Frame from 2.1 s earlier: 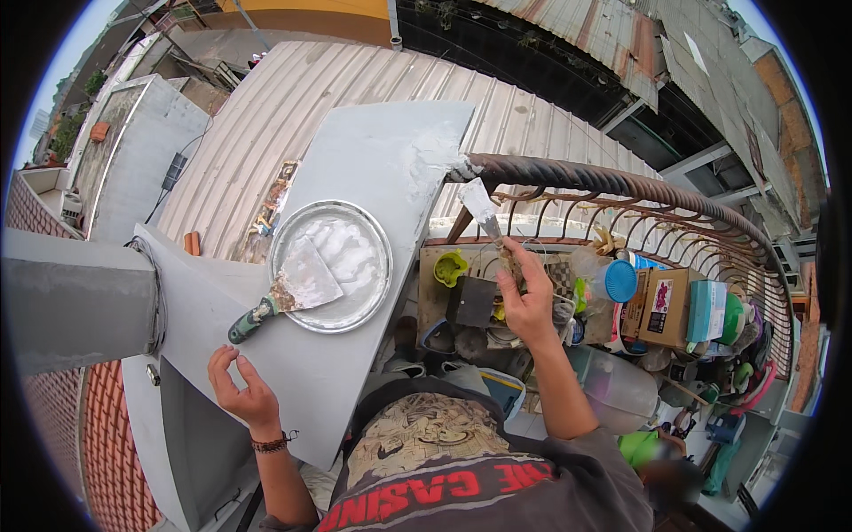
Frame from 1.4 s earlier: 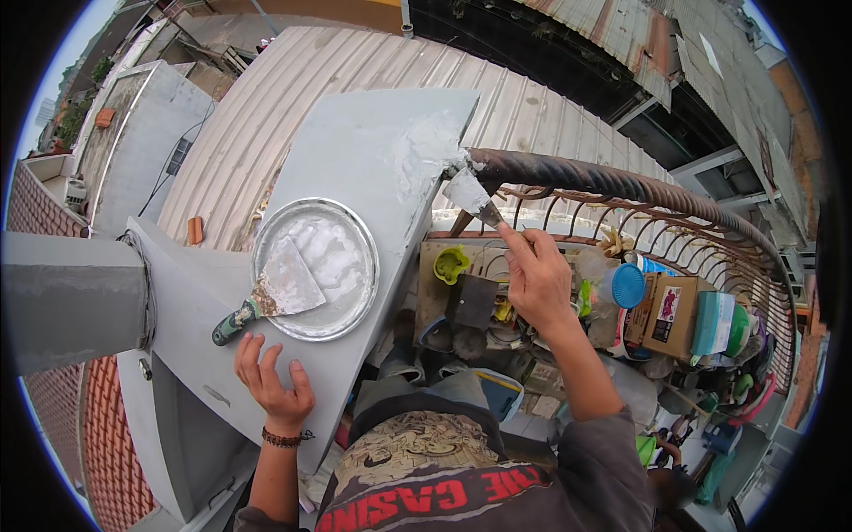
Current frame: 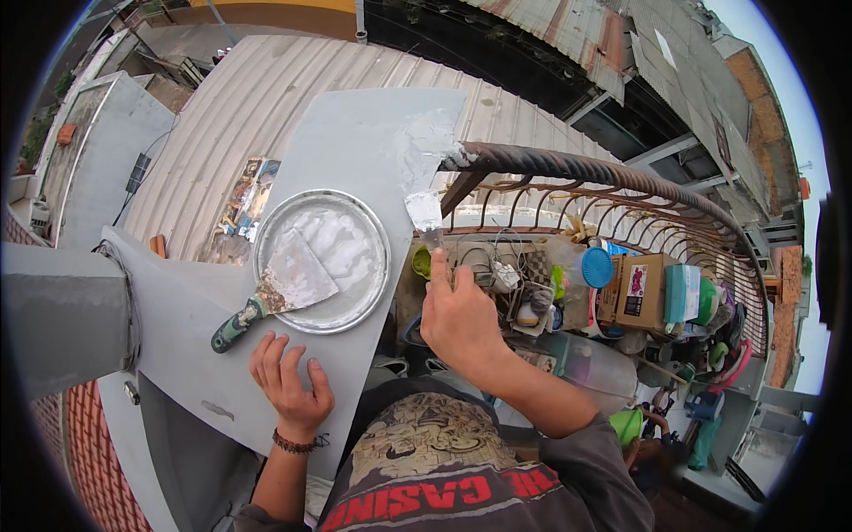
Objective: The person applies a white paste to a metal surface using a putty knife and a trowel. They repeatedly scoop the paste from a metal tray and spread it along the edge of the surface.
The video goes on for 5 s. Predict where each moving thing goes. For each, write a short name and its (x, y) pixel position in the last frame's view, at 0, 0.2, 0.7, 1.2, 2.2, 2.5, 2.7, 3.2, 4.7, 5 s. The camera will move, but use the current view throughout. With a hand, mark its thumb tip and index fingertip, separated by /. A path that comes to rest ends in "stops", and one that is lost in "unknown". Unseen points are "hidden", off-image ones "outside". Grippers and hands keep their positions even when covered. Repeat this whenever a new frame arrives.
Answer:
narrow putty knife with wooden handle: (433, 238) (469, 247) (489, 228) (414, 225) (456, 181) (472, 159) (477, 145) (507, 101) (370, 203) (424, 272)
wide scraper with green handle: (270, 297) (270, 297) (270, 297) (270, 297) (270, 297) (270, 297) (270, 297) (270, 297) (244, 245) (249, 326)
left hand: (309, 364)/(300, 349) (310, 361)/(300, 346) (305, 362)/(301, 347) (299, 366)/(299, 352) (306, 358)/(302, 344) (307, 358)/(303, 345) (308, 359)/(301, 346) (306, 357)/(300, 344) (227, 267)/(215, 257) (268, 341)/(254, 336)
right hand: (432, 301)/(442, 257) (473, 298)/(479, 256) (507, 265)/(499, 234) (409, 268)/(419, 239) (489, 201)/(472, 182) (508, 184)/(490, 163) (509, 160)/(491, 142) (533, 117)/(520, 98) (357, 240)/(374, 232) (416, 303)/(423, 295)

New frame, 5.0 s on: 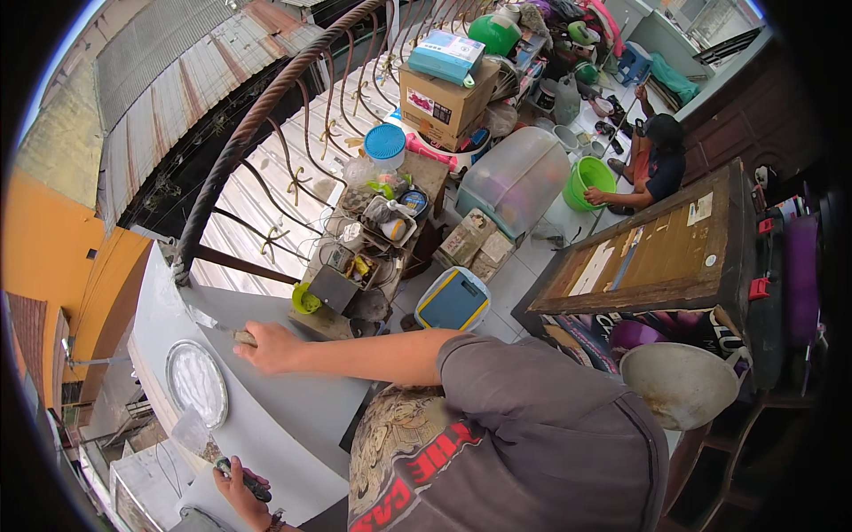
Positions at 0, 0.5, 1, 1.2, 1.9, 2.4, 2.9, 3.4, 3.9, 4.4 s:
narrow putty knife with wooden handle: (226, 331) (245, 353) (194, 404) (165, 433) (147, 435) (153, 429) (154, 416) (155, 421) (150, 414) (151, 421)
wide scraper with green handle: (210, 451) (236, 428) (218, 436) (193, 447) (182, 443) (187, 443) (190, 444) (185, 439) (183, 427) (185, 436)
left hand: (232, 449)/(233, 456) (256, 433)/(258, 429) (234, 439)/(235, 435) (208, 443)/(211, 442) (203, 449)/(197, 444) (205, 448)/(201, 446) (210, 447)/(205, 444) (206, 444)/(200, 441) (204, 433)/(197, 428) (205, 439)/(199, 437)
right hand: (241, 348)/(252, 337) (256, 363)/(249, 343) (205, 410)/(192, 391) (180, 440)/(173, 424) (159, 442)/(155, 430) (161, 434)/(157, 423) (175, 422)/(162, 408) (179, 418)/(163, 416) (174, 415)/(159, 413) (169, 417)/(158, 417)

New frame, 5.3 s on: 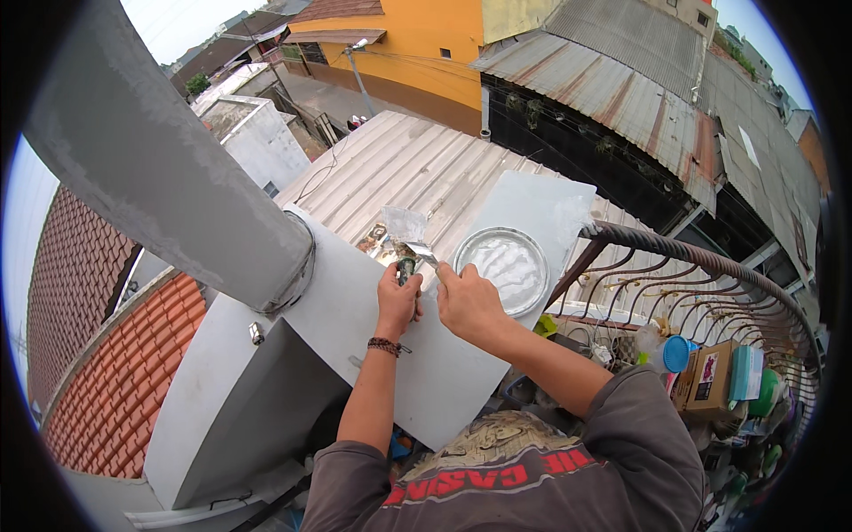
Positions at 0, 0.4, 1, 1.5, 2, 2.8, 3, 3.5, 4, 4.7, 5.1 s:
narrow putty knife with wooden handle: (434, 262) (414, 249) (410, 252) (429, 246) (425, 246) (416, 267) (415, 245) (429, 239) (432, 246) (430, 293) (432, 260)
wide scraper with green handle: (405, 250) (402, 259) (403, 261) (406, 260) (401, 259) (401, 261) (402, 260) (408, 259) (406, 259) (403, 279) (413, 278)
left hand: (420, 273)/(414, 267) (418, 280)/(416, 279) (419, 277)/(419, 279) (420, 284)/(416, 281) (415, 283)/(411, 281) (417, 279)/(413, 278) (420, 281)/(416, 284) (423, 287)/(419, 286) (423, 286)/(417, 287) (420, 294)/(408, 295) (426, 300)/(417, 296)
right hand: (443, 289)/(445, 266) (418, 288)/(422, 262) (413, 278)/(418, 259) (428, 284)/(434, 263) (421, 281)/(430, 261) (418, 292)/(421, 269) (414, 280)/(419, 258) (427, 277)/(433, 252) (434, 269)/(436, 257) (438, 318)/(441, 297) (434, 280)/(442, 276)

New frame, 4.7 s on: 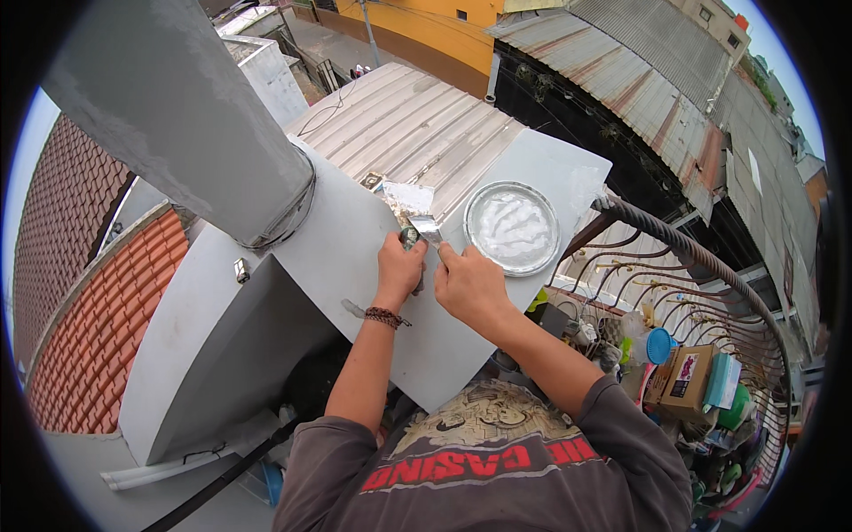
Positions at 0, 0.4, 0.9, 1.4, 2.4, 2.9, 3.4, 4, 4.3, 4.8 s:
narrow putty knife with wooden handle: (437, 239) (444, 205) (446, 208) (438, 210) (440, 225) (452, 237) (453, 211) (447, 220) (469, 172) (457, 215)
wide scraper with green handle: (407, 222) (418, 222) stops
right hand: (443, 267)/(447, 246) (445, 225)/(451, 223) (452, 228)/(454, 225) (443, 234)/(449, 230) (442, 235)/(451, 234) (456, 249)/(461, 247) (452, 231)/(456, 234) (450, 236)/(456, 235) (470, 196)/(479, 175) (488, 242)/(478, 210)

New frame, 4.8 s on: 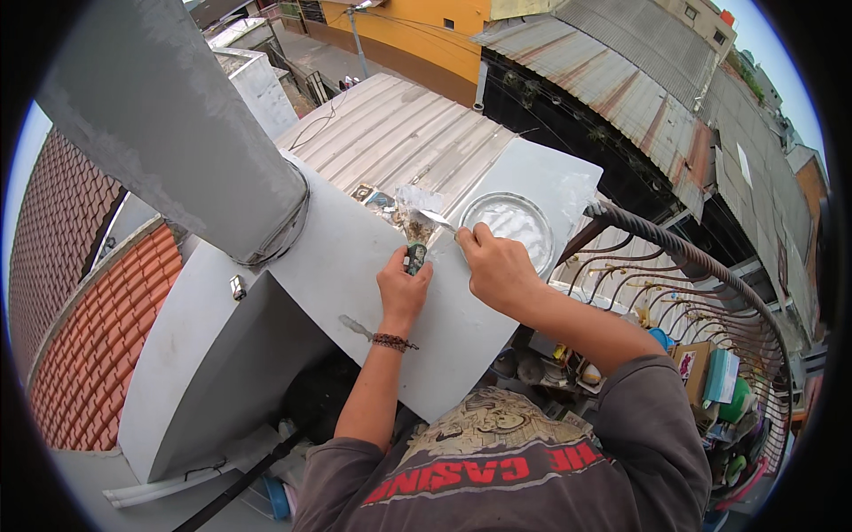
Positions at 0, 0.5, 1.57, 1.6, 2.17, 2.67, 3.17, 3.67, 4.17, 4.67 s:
narrow putty knife with wooden handle: (451, 227) (520, 131) (511, 190) (524, 186) (528, 277) (589, 313) (600, 341) (609, 366) (617, 389) (601, 414)
wide scraper with green handle: (417, 235) (417, 236) (375, 273) (376, 271) (487, 279) (568, 326) (583, 350) (596, 371) (606, 388) (592, 410)
left hand: (426, 262)/(414, 251) (428, 263)/(416, 252) (395, 301)/(376, 289) (392, 303)/(374, 291) (491, 319)/(470, 299) (571, 344)/(552, 326) (594, 338)/(581, 327) (444, 234)/(417, 228) (453, 237)/(444, 242) (460, 213)/(454, 210)
right hand: (483, 253)/(472, 222) (502, 193)/(504, 159) (502, 248)/(507, 208) (513, 240)/(526, 201) (540, 306)/(554, 278) (576, 334)/(570, 330) (583, 331)/(572, 319) (598, 347)/(597, 335) (592, 398)/(594, 391) (571, 422)/(575, 419)

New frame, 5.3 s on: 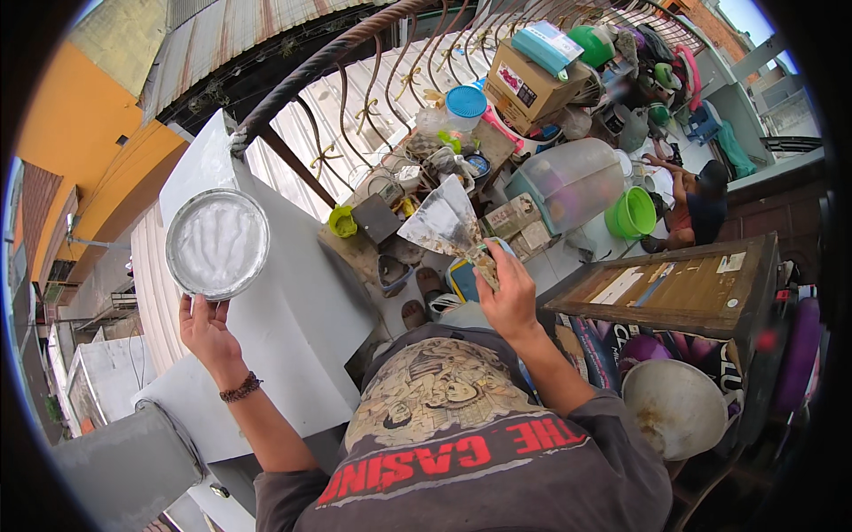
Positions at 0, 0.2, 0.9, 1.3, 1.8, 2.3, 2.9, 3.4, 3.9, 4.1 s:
narrow putty knife with wooden handle: (474, 239) (493, 252) (487, 258) (458, 270) (453, 277) (494, 284) (540, 237) (524, 193) (529, 220) (541, 275)
wide scraper with green handle: (465, 247) (488, 252) (474, 254) (473, 266) (467, 273) (503, 282) (545, 229) (529, 187) (535, 220) (547, 273)
round metal tray of white paste: (217, 243) (258, 234) (409, 246) (407, 255) (401, 256) (389, 259) (380, 262) (487, 193) (485, 198) (446, 222)
left hand: (198, 293)/(191, 283) (226, 279)/(222, 268) (372, 270)/(369, 256) (370, 277)/(369, 261) (373, 279)/(369, 261) (372, 262)/(371, 255) (365, 275)/(364, 263) (463, 221)/(452, 205) (460, 217)/(458, 203) (431, 226)/(431, 218)
right hand: (478, 272)/(488, 240) (488, 286)/(497, 269) (486, 298)/(501, 264) (485, 303)/(494, 270) (478, 300)/(490, 267) (491, 311)/(509, 290) (532, 263)/(547, 248) (539, 224)/(541, 195) (533, 250)/(542, 231) (539, 297)/(550, 288)

